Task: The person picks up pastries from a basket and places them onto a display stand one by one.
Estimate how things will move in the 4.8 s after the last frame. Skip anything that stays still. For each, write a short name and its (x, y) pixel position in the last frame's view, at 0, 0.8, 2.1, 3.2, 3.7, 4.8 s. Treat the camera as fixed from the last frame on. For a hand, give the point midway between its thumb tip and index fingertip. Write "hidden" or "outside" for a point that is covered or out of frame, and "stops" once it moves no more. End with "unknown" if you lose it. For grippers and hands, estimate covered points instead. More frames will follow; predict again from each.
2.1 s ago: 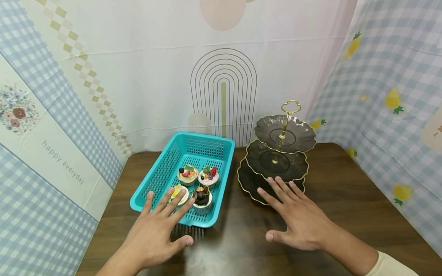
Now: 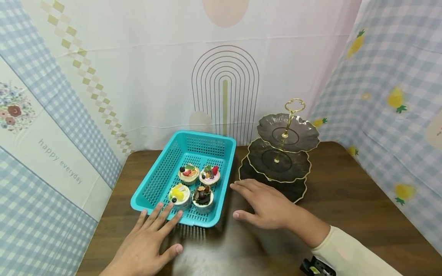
right hand: (233, 198) (215, 191) (209, 199) (211, 171) (213, 173) (210, 180)

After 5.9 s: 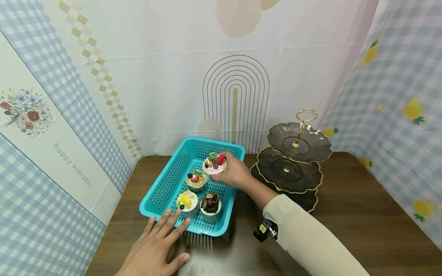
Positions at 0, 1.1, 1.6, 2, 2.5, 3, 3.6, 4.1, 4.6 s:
pink cupcake with berries: (215, 164) (240, 190) (248, 198) (255, 199) (265, 193) (269, 191) (273, 191) stops
right hand: (216, 167) (240, 192) (247, 199) (254, 201) (266, 196) (270, 190) (272, 191) (276, 191) (279, 193)

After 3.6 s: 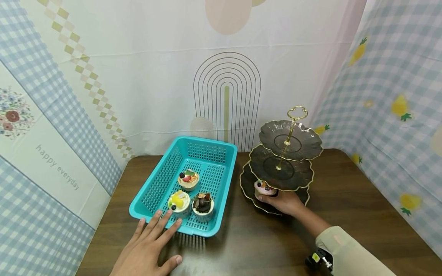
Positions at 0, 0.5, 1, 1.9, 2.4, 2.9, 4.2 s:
right hand: (264, 189) (269, 189) (272, 191) (239, 198) (223, 192) (213, 197) (208, 212)

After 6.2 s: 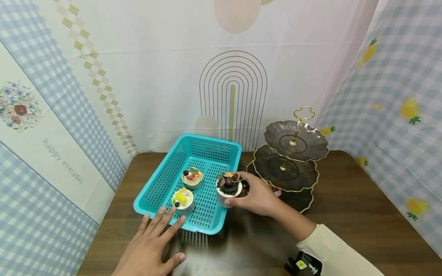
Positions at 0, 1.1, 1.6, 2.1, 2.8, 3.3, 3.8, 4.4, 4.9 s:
chocolate-topped cupcake: (229, 188) (257, 203) (268, 210) (280, 207) (290, 205) (293, 200) (293, 196) (292, 195) (289, 194)
right hand: (228, 188) (257, 201) (270, 207) (282, 206) (291, 203) (294, 199) (295, 195) (294, 193) (297, 201)

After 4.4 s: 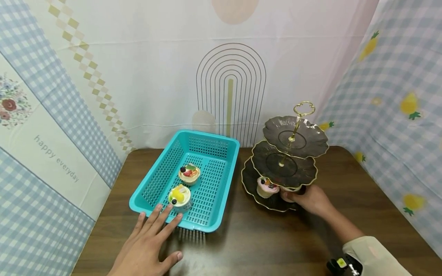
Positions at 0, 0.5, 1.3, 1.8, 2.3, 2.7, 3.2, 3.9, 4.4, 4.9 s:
right hand: (293, 189) (295, 198) (251, 206) (233, 198) (221, 189) (211, 189) (201, 187) (192, 190) (187, 195) (183, 197)

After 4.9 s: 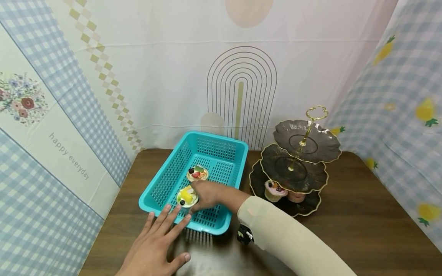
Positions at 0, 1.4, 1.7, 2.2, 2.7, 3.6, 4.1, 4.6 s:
white cupcake with yellow fruit: (187, 199) (205, 180) (216, 176) (240, 176) (260, 173) (286, 170) (294, 171) (296, 172)
right hand: (191, 198) (207, 179) (218, 175) (241, 175) (263, 173) (290, 171) (297, 171) (298, 172)

